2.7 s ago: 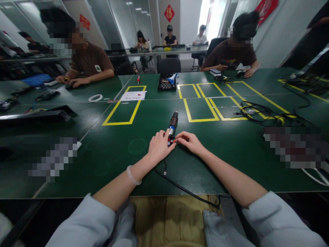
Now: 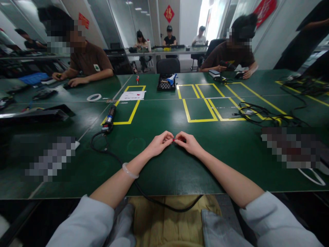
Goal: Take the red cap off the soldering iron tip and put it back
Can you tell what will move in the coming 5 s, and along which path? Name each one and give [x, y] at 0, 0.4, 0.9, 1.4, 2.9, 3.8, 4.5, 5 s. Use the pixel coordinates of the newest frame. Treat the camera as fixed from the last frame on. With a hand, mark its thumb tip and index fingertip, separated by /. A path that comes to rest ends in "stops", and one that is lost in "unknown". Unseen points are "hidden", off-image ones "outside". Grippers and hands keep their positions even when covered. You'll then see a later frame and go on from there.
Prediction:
black corded soldering iron with blue label: [110, 118] [110, 118] [110, 118] [111, 118] [172, 128] [134, 119] [112, 115] [111, 118]
left hand: [173, 141]/[174, 139] [174, 142]/[175, 140] [138, 125]/[136, 118] [114, 131]/[107, 124] [175, 146]/[172, 133] [136, 131]/[130, 122] [115, 124]/[110, 125] [163, 132]/[166, 129]

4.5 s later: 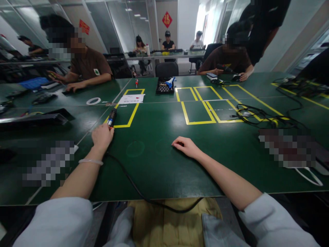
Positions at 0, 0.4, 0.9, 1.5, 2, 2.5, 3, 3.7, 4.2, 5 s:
black corded soldering iron with blue label: [112, 119] [111, 122] [111, 122] [111, 122] [111, 122] [110, 121] [127, 121] [169, 132] [171, 131] [141, 124]
left hand: [114, 128]/[109, 128] [162, 135]/[165, 132] [172, 145]/[172, 142] [174, 146]/[174, 143] [156, 134]/[157, 130] [115, 131]/[109, 128] [134, 135]/[127, 129] [172, 149]/[169, 137] [174, 147]/[170, 135] [142, 135]/[136, 126]

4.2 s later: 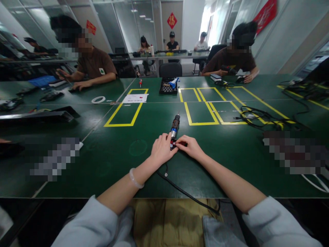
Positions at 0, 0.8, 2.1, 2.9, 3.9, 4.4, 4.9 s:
black corded soldering iron with blue label: [174, 130] [144, 123] [117, 121] stops
left hand: [177, 147]/[173, 134] [145, 134]/[139, 125] [175, 142]/[177, 135] [174, 145]/[175, 143] [174, 144]/[176, 142] [152, 128]/[150, 121] [118, 133]/[113, 124]

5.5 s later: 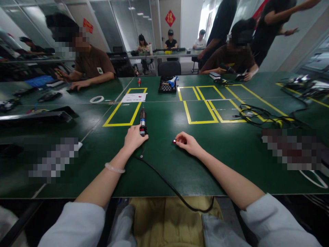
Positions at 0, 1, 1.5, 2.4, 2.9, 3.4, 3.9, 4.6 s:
black corded soldering iron with blue label: [143, 122] [171, 129] [159, 127] [110, 116] [110, 120] stops
left hand: [147, 135]/[141, 126] [175, 145]/[171, 133] [159, 141]/[156, 129] [119, 126]/[108, 125] [161, 131]/[162, 131] [174, 144]/[175, 140] stops

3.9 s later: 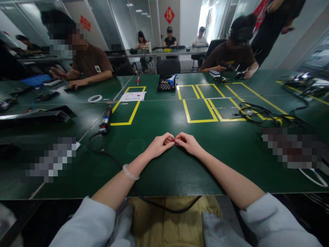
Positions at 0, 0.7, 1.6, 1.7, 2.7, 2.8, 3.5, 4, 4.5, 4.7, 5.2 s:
black corded soldering iron with blue label: [106, 119] [106, 119] [109, 120] [109, 120] [169, 130] [169, 130] [167, 128] [133, 122] [111, 119] [111, 118] [109, 120]

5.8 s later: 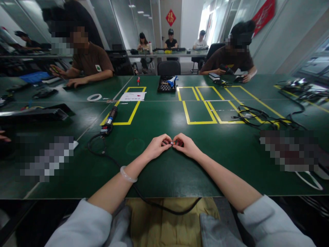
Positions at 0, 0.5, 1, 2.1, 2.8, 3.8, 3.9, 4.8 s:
black corded soldering iron with blue label: [109, 120] [109, 120] [109, 120] [117, 119] [169, 130] [172, 128] [170, 128] [109, 118]
left hand: [172, 145]/[172, 143] [172, 144]/[174, 141] [172, 144]/[172, 142] [123, 131]/[117, 125] [170, 147]/[169, 132] [172, 144]/[170, 130] [170, 144]/[168, 130] [112, 128]/[105, 123]

